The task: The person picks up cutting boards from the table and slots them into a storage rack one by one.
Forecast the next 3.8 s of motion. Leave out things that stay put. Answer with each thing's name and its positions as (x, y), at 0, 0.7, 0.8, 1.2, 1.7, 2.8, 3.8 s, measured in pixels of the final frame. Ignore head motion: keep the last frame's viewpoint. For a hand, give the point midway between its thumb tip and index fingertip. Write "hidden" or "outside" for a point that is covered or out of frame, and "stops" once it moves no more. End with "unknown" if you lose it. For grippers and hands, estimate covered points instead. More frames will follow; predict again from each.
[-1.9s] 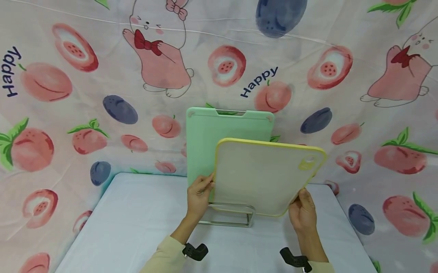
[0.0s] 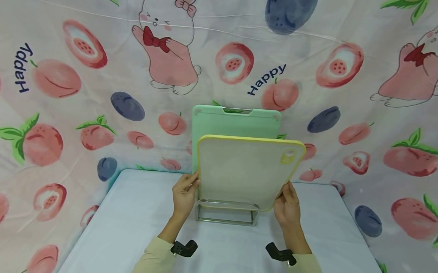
white cutting board with yellow rim: (244, 172) (236, 172) (235, 172) (234, 171) (233, 171) (233, 169) hidden
left hand: (201, 177) (193, 175) (192, 175) (191, 173) stops
right hand: (288, 183) (281, 185) (280, 185) (278, 184) (276, 182) (274, 176) unknown

